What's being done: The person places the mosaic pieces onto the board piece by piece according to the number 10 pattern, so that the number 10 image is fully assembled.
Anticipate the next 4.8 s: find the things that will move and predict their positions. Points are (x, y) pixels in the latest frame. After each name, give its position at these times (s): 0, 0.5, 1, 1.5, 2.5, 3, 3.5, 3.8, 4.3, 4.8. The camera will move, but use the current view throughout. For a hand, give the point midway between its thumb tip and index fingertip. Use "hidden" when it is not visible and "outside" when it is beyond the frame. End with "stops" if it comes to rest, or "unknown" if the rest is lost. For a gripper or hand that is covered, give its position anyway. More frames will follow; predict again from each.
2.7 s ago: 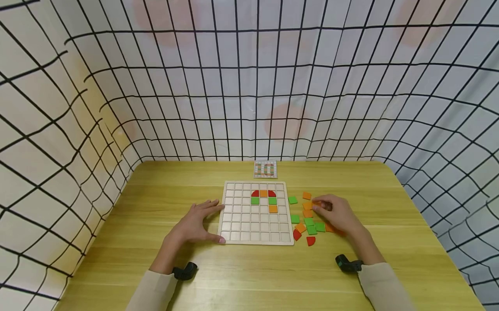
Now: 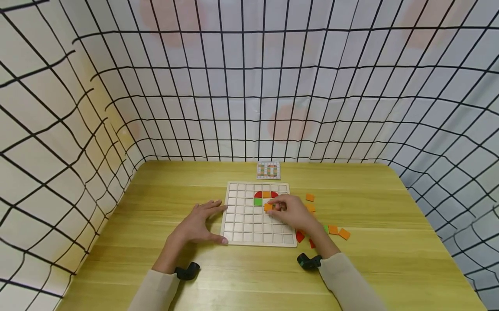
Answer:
orange square tile: (268, 207) (259, 209) stops
green square tile: hidden hidden hidden hidden (314, 223) (323, 217) (326, 211) (327, 211) (324, 209) (312, 210)
right hand: (271, 208) (262, 209) (261, 210) (276, 207) (319, 219) (328, 215) (330, 211) (331, 211) (328, 211) (316, 212)

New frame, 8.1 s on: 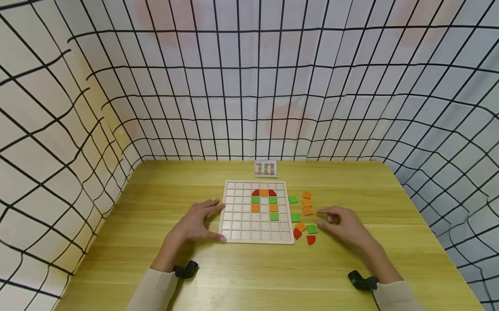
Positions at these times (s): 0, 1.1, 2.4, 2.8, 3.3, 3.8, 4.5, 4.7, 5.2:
green square tile: hidden (326, 219) (292, 210) (273, 212) (259, 215) stops
right hand: (319, 218) (328, 219) (294, 212) (274, 214) (261, 215) (258, 216) (265, 213) (274, 212) (298, 215)

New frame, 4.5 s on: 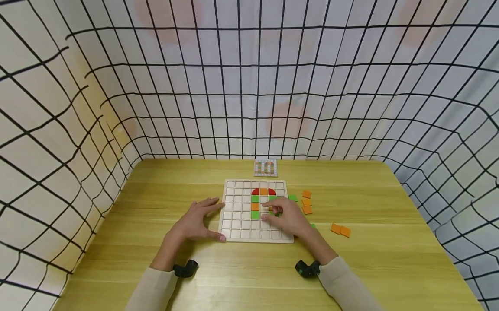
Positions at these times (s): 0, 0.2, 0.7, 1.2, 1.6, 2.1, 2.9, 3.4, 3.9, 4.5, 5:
red quarter-circle tile: (310, 239) (310, 239) (310, 239) (311, 237) (312, 235) (313, 233) (308, 225) (289, 220) (275, 224) stops
right hand: (265, 212) (274, 211) (298, 214) (309, 232) (312, 237) (313, 233) (307, 227) (289, 223) (276, 225) stops

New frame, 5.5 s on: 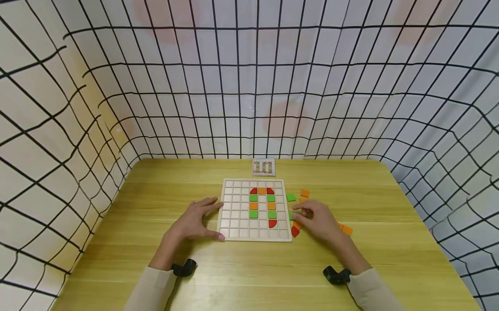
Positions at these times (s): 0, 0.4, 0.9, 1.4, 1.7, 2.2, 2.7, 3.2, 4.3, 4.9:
orange square tile: hidden (304, 209) (316, 206) (316, 206) (317, 206) (318, 207) (305, 205) (280, 210) (263, 223) (263, 223)
right hand: (295, 213) (308, 212) (322, 208) (320, 206) (320, 207) (321, 207) (308, 208) (284, 213) (267, 224) (279, 217)

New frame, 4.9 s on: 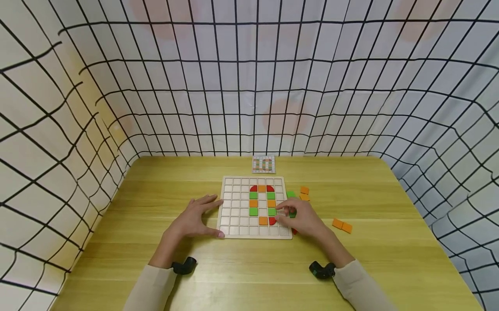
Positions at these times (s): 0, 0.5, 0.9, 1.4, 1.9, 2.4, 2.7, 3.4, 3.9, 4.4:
red quarter-circle tile: (294, 232) (294, 232) (295, 230) (299, 227) (303, 228) (301, 226) (296, 222) (271, 216) (258, 218) (254, 220)
right hand: (279, 214) (291, 219) (297, 226) (304, 229) (307, 229) (306, 228) (301, 224) (275, 218) (262, 221) (258, 222)

